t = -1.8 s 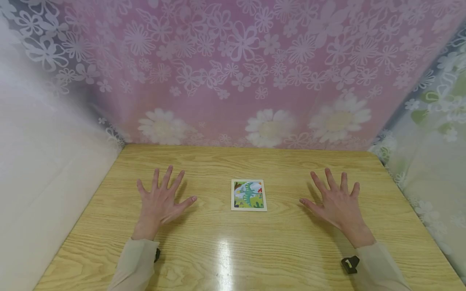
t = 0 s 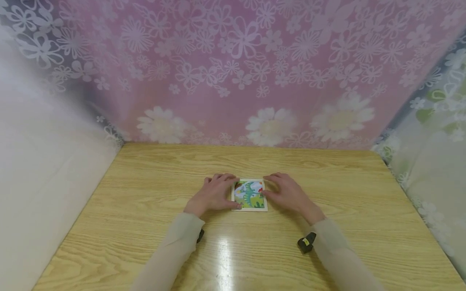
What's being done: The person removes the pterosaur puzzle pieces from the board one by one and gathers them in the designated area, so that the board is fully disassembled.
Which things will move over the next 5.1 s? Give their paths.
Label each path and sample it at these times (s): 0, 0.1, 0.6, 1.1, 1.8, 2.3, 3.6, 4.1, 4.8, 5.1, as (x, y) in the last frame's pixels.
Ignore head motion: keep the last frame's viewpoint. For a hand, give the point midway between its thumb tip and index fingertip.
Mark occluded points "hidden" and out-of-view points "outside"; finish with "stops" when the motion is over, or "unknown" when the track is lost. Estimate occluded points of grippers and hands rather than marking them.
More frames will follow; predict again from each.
white and red puzzle piece: (257, 186) (257, 186) (257, 186) (257, 186) (257, 186) (257, 186) (256, 185) (256, 185) (272, 179) (280, 178)
left hand: (246, 191) (246, 192) (246, 192) (246, 193) (246, 192) (248, 191) (256, 190) (257, 189) (257, 190) (257, 195)
right hand: (268, 185) (266, 185) (264, 188) (263, 187) (263, 185) (262, 185) (263, 185) (263, 184) (279, 177) (287, 175)

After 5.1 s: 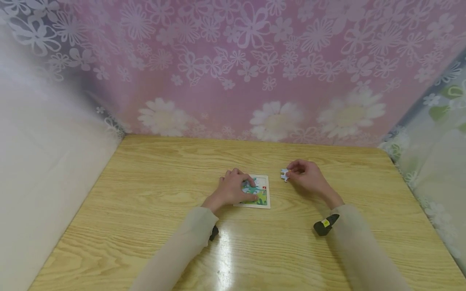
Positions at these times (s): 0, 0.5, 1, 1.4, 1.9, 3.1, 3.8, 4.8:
right hand: (291, 172) (293, 172) (293, 172) (286, 176) (271, 189) (269, 190) (269, 189) (275, 185)

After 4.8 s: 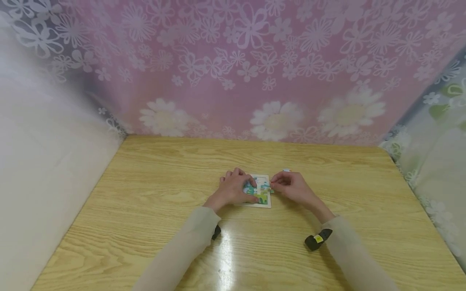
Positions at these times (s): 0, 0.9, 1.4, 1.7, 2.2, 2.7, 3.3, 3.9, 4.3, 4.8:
teal puzzle piece with red spot: (267, 188) (298, 177) (304, 175) stops
right hand: (275, 184) (306, 174) (311, 171) (310, 172) (307, 172) (292, 186) (281, 193) (271, 197) (268, 199) (267, 198)

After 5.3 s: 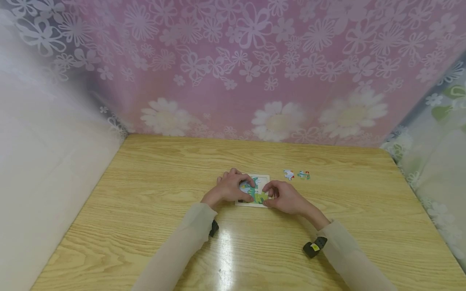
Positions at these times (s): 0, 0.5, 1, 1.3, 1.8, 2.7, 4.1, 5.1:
green foliage puzzle piece: (262, 198) (263, 198) (263, 198) (265, 197) (277, 193) (307, 180) (319, 176) (319, 176)
left hand: (259, 194) (259, 194) (259, 194) (259, 194) (259, 194) (259, 193) (259, 194) (254, 182)
right hand: (268, 198) (269, 198) (270, 195) (272, 193) (283, 188) (313, 174) (325, 170) (307, 173)

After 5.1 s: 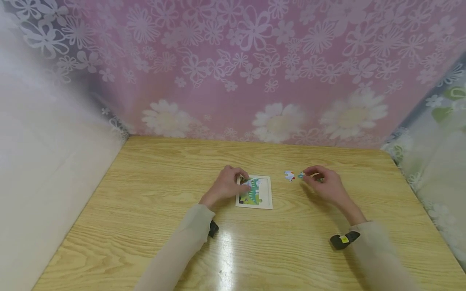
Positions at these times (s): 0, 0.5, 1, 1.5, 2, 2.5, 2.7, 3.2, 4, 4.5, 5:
white puzzle piece with teal wing: (254, 184) (254, 184) (254, 184) (254, 184) (254, 184) (254, 184) (254, 183) (253, 182) (254, 182) (267, 186) (282, 188)
left hand: (255, 184) (254, 185) (254, 185) (255, 185) (254, 185) (255, 185) (255, 185) (255, 185) (255, 185) (255, 185) (253, 193)
right hand: (308, 174) (291, 177) (276, 179) (267, 181) (265, 183) (264, 182) (263, 183) (263, 182) (264, 179) (276, 183) (291, 187)

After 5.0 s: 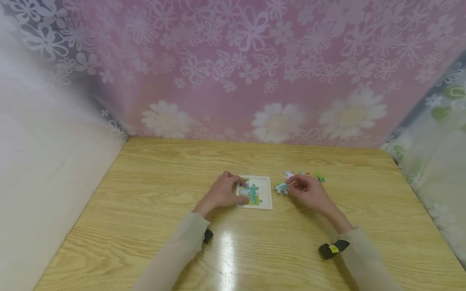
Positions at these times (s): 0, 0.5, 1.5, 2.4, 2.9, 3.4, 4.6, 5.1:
white puzzle piece with teal wing: (282, 188) (291, 189) stops
right hand: (291, 187) (299, 188) (299, 185) (271, 186) (261, 188) stops

